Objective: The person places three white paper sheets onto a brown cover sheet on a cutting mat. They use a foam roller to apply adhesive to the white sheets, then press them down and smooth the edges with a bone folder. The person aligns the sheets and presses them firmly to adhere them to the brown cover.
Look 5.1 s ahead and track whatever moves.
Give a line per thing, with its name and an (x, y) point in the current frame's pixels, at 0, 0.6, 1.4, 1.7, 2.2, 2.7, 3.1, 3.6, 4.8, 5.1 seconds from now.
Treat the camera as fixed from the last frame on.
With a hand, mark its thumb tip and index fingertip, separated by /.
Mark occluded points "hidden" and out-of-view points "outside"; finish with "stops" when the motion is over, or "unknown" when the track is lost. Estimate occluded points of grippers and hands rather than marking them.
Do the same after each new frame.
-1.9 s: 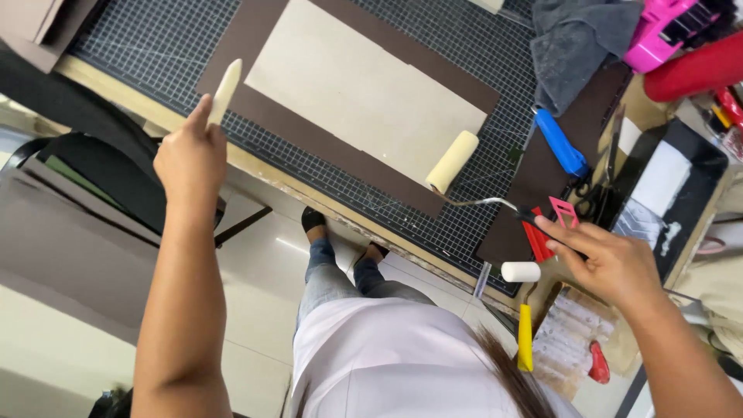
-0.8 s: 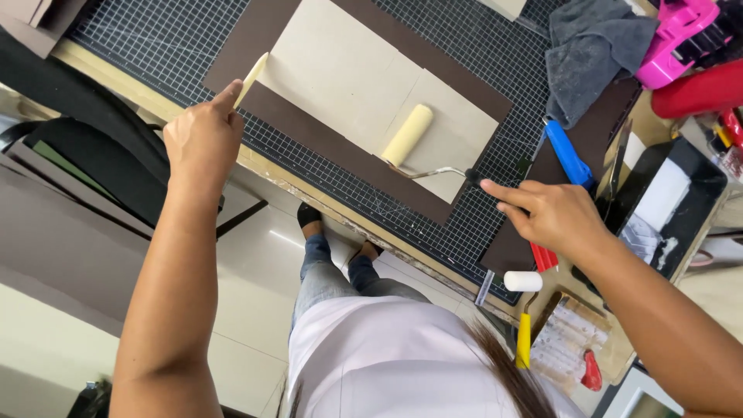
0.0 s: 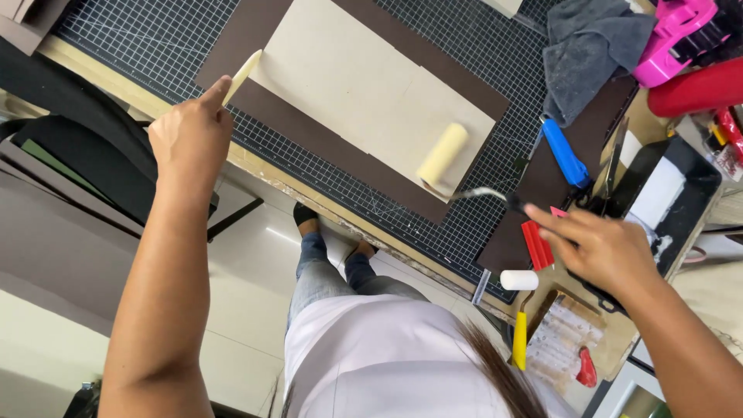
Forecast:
cream foam roller with black handle: (442, 154) (433, 157) (313, 83) (283, 64) (261, 49) (256, 43) (308, 81) (313, 84) (336, 99) (375, 126)
white bone folder: (241, 77) (244, 77) (241, 73) (235, 72) (217, 59) (211, 9) hidden hidden hidden hidden
left hand: (209, 113)/(223, 81) (215, 113)/(227, 80) (210, 106)/(228, 76) (204, 95)/(224, 70) (183, 76)/(206, 54) (170, 36)/(197, 5) (298, 6)/(313, 22) (310, 9)/(320, 22) (326, 20)/(331, 17) (327, 7)/(333, 15)
right hand: (549, 233)/(531, 209) (533, 232)/(514, 209) (413, 150)/(392, 127) (385, 131)/(364, 108) (366, 119)/(344, 96) (360, 116)/(337, 92) (358, 119)/(337, 94) (354, 118)/(332, 92) (431, 172)/(410, 149) (467, 202)/(450, 182)

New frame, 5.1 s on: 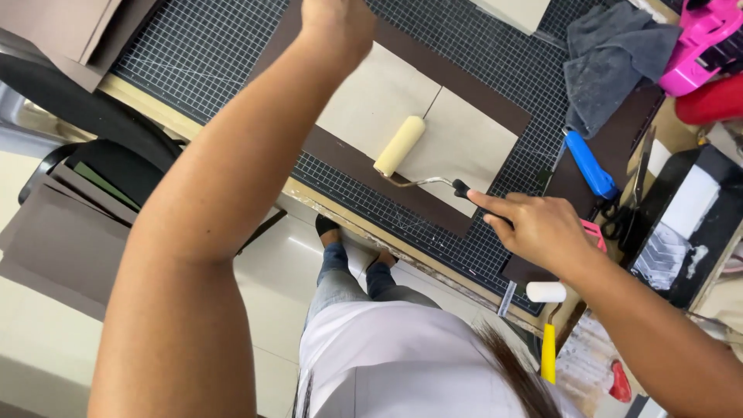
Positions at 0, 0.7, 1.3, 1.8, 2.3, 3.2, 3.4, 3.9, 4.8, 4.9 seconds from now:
cream foam roller with black handle: (399, 145) (410, 158) (435, 176) (455, 190) (504, 196) (475, 178) (476, 213) (673, 262) (663, 250) (663, 250)
white bone folder: hidden hidden hidden hidden hidden hidden hidden (530, 144) (546, 224) (546, 224)
square white paper sheet: (360, 99) (360, 99) (360, 99) (360, 99) (360, 99) (360, 99) (360, 99) (360, 99) (360, 99) (344, 74)
left hand: (353, 36)/(358, 43) (398, 71)/(405, 91) (423, 83)/(423, 100) (429, 103)/(433, 120) (435, 102)/(434, 122) (412, 89)/(413, 107) (413, 86)/(409, 104) (493, 133)/(519, 131) (301, 60)/(292, 19) (304, 65)/(296, 17)
right hand: (492, 216)/(474, 197) (507, 232)/(486, 206) (534, 251)/(513, 221) (557, 268)/(535, 240) (610, 304)/(592, 264) (432, 271)/(455, 249) (446, 327)/(471, 299) (621, 329)/(642, 316) (480, 195)/(492, 181) (451, 177)/(462, 161)

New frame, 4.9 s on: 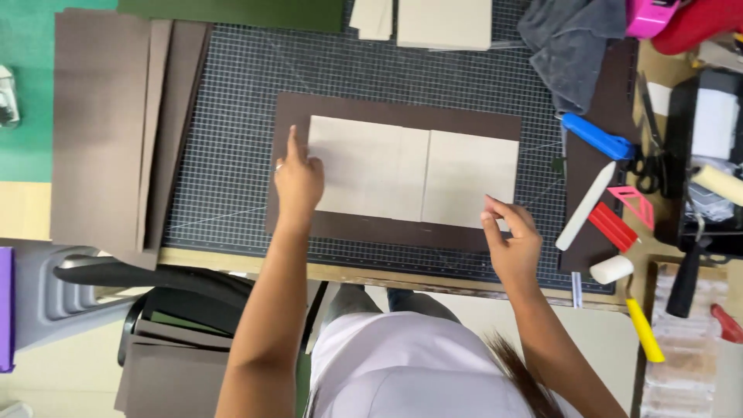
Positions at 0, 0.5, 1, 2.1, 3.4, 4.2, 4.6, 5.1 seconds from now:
square white paper sheet: (354, 167) (361, 169) (334, 176) (306, 157) (332, 164) stops
left hand: (313, 165)/(291, 132) (318, 149)/(307, 129) (288, 160)/(283, 150) (247, 150)/(253, 139) (278, 188)/(285, 173) stops
right hand: (484, 214)/(487, 198) (435, 218)/(436, 205) (397, 190)/(394, 176) (367, 145)/(362, 147) (375, 186)/(379, 174) (373, 186)/(376, 175) (374, 187)/(377, 176) (380, 186)/(381, 176)

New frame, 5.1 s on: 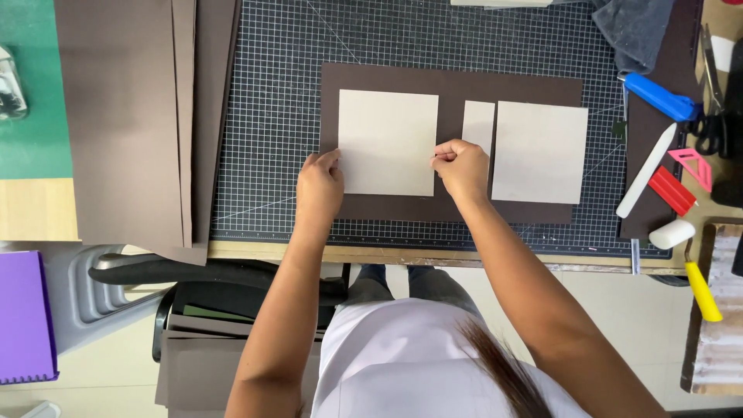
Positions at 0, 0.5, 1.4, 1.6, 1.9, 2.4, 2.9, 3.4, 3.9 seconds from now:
narrow white paper strip: (477, 131) (477, 131) (499, 237) (502, 235) (588, 213) (517, 146) (474, 131) (460, 131) (460, 131)
left hand: (330, 169)/(335, 154) (357, 148)/(362, 125) (464, 210)/(510, 191) (480, 249)/(503, 255) (539, 268)/(570, 222) (500, 185)/(515, 142) (431, 133)/(436, 115) stops
right hand: (437, 163)/(437, 152) (480, 163)/(480, 151) (500, 266)/(491, 273) (528, 277)/(520, 280) (516, 260)/(562, 233) (462, 192)/(494, 158) (449, 157)/(472, 138) (438, 157)/(461, 138) (438, 156)/(462, 138)

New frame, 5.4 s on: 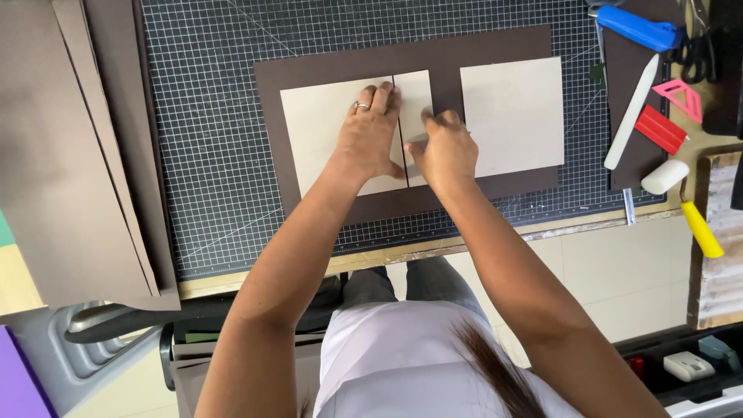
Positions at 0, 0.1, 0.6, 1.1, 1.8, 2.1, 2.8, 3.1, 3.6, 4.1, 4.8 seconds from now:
square white paper sheet: (513, 116) (513, 116) (513, 116) (513, 116) (513, 116) (513, 116) (513, 116) (513, 116) (513, 116) (513, 116) (527, 125)
left hand: (402, 182)/(395, 96) (402, 182)/(395, 96) (402, 182)/(395, 96) (402, 182)/(395, 99) (402, 182)/(395, 97) (402, 182)/(395, 97) (402, 181)/(395, 99) (409, 178)/(396, 95) (432, 179)/(414, 99) (431, 188)/(433, 187) (471, 152)/(472, 118)
right hand: (412, 147)/(425, 116) (411, 148)/(425, 117) (410, 148)/(425, 117) (410, 148)/(423, 117) (410, 149)/(421, 117) (410, 149)/(419, 117) (416, 131)/(420, 110) (410, 121)/(419, 79) (415, 107)/(422, 90) (436, 105)/(430, 66) (594, 130)/(588, 116)

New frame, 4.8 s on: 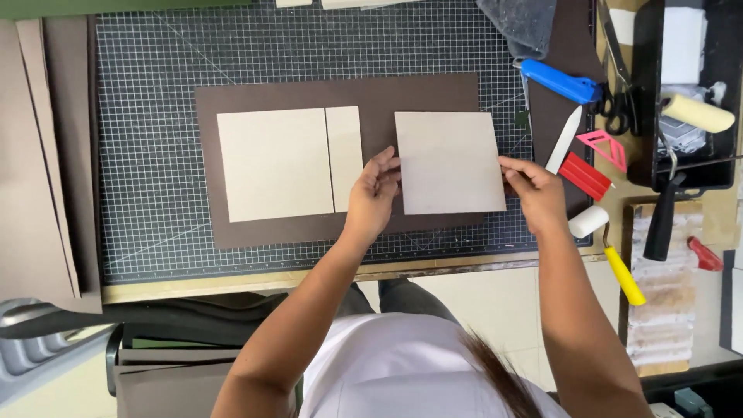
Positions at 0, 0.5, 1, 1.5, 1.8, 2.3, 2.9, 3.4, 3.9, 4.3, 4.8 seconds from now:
square white paper sheet: (449, 163) (468, 153) (420, 153) stops
left hand: (390, 184)/(393, 152) (379, 192)/(378, 152) (359, 185)/(359, 151) (364, 175)/(360, 150) (364, 172)/(360, 147) (364, 169)/(361, 146) (364, 168)/(364, 146) (363, 169)/(364, 146) (362, 181)/(363, 149) (366, 186)/(363, 147) (376, 200)/(363, 147)
right hand: (508, 171)/(503, 159) (518, 161)/(517, 160) (470, 160)/(474, 140) (463, 163)/(466, 143) (462, 161)/(466, 143) stops

